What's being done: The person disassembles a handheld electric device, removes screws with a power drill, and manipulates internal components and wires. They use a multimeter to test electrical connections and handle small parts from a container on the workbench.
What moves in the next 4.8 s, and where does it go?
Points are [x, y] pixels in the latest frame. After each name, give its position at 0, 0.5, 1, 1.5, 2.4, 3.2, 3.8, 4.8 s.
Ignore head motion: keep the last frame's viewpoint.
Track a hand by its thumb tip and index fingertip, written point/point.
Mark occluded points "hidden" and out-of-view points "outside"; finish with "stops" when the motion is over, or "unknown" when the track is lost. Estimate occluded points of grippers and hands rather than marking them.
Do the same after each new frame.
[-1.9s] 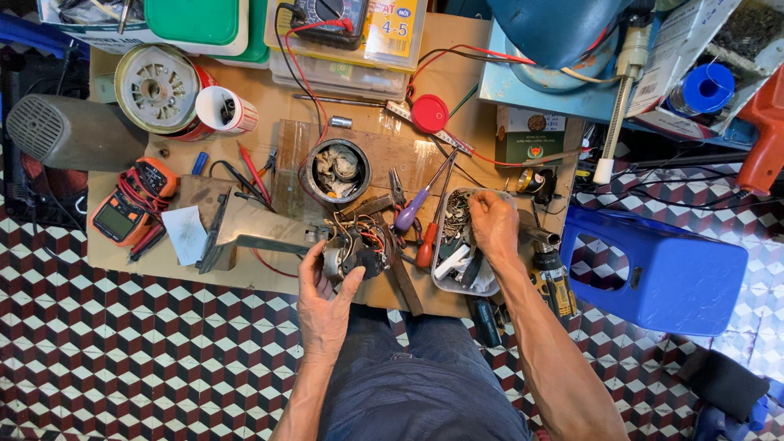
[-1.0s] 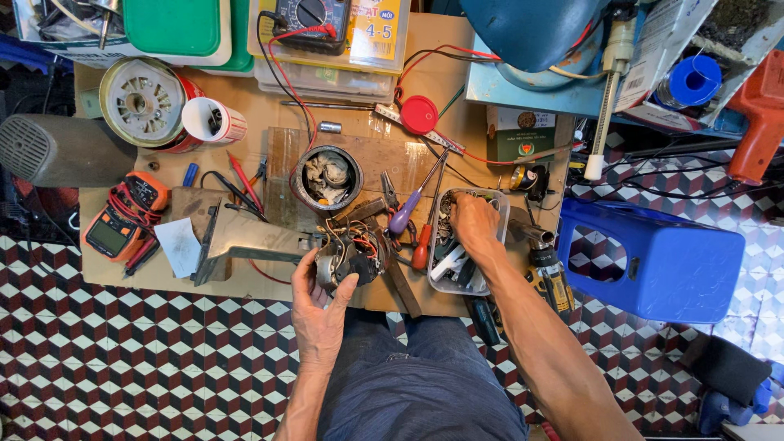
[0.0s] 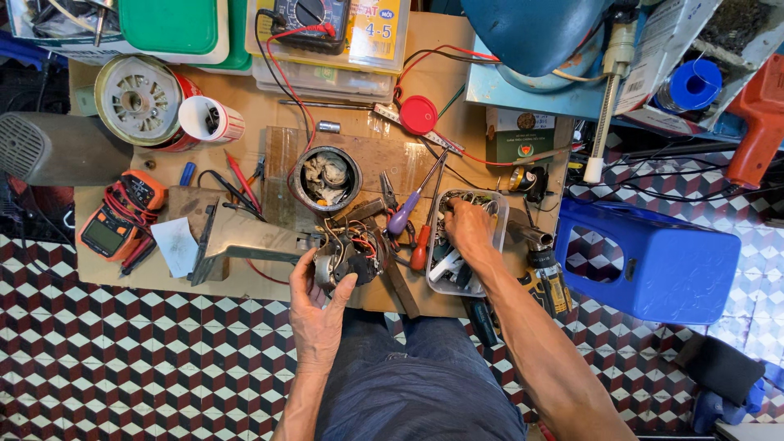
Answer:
right hand: [448, 213]/[446, 204] [454, 234]/[442, 225] [459, 208]/[450, 202] [455, 230]/[444, 219] [459, 217]/[451, 208] [467, 224]/[454, 210] [463, 218]/[457, 210] [449, 226]/[447, 220]

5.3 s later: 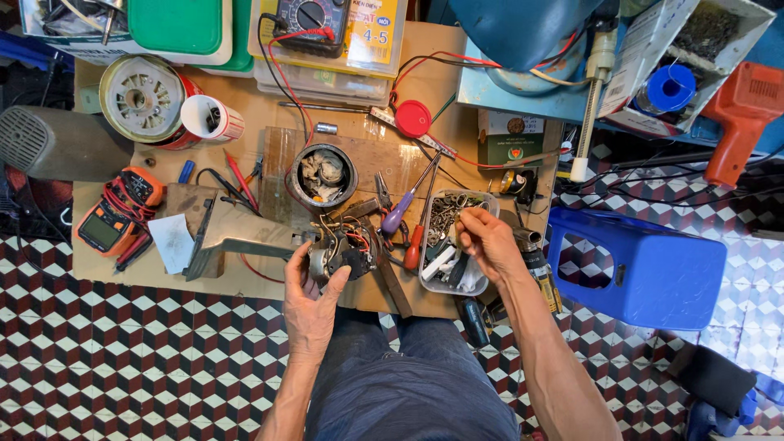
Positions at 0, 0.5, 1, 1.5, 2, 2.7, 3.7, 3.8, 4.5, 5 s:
electric motor with wires on grey metal stand: [328, 251] [327, 253] [316, 251] [311, 255] stops
small metal screw: [458, 214] [462, 228] [352, 235] hidden hidden hidden hidden hidden hidden hidden
left hand: [346, 273]/[311, 244] [344, 270]/[310, 240] [336, 266]/[301, 235] [335, 269]/[303, 236] [335, 268]/[303, 236] [336, 269]/[302, 237] [340, 267]/[304, 237] [338, 266]/[303, 237] [337, 265]/[303, 236] [337, 268]/[294, 238]
right hand: [464, 215]/[459, 214] [472, 228]/[470, 226] [366, 237]/[363, 235] [343, 260]/[338, 248] [339, 257]/[336, 244] [339, 256]/[336, 244] [339, 253]/[338, 243] [340, 253]/[338, 244] [333, 252]/[332, 242] [340, 256]/[335, 244]

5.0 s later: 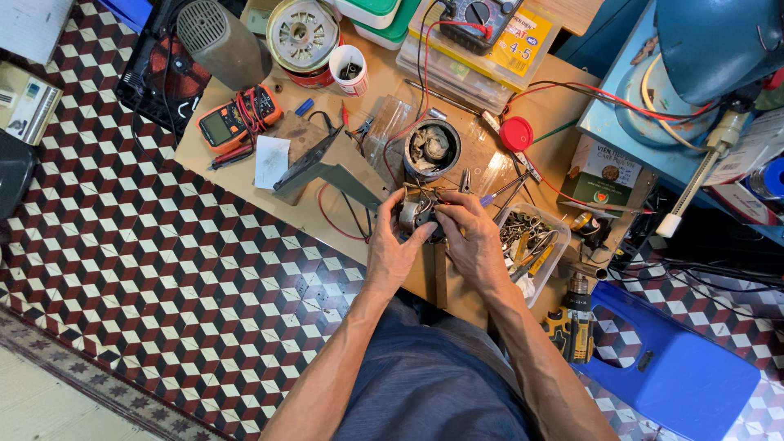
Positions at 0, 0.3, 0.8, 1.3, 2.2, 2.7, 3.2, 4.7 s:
electric motor with wires on grey metal stand: [412, 209] [412, 209] [412, 209] [412, 208] [418, 210] [430, 214] [431, 222] [426, 213]
left hand: [432, 227]/[402, 191] [432, 226]/[403, 191] [432, 226]/[404, 191] [433, 227]/[405, 191] [432, 222]/[412, 190] [440, 225]/[425, 196] [439, 231]/[423, 200] [435, 234]/[428, 203]
right hand: [440, 217]/[438, 206] [439, 217]/[438, 206] [437, 218]/[438, 207] [438, 217]/[439, 207] [472, 232]/[478, 209] [623, 355]/[615, 353] [513, 266]/[513, 255] [443, 225]/[447, 213]

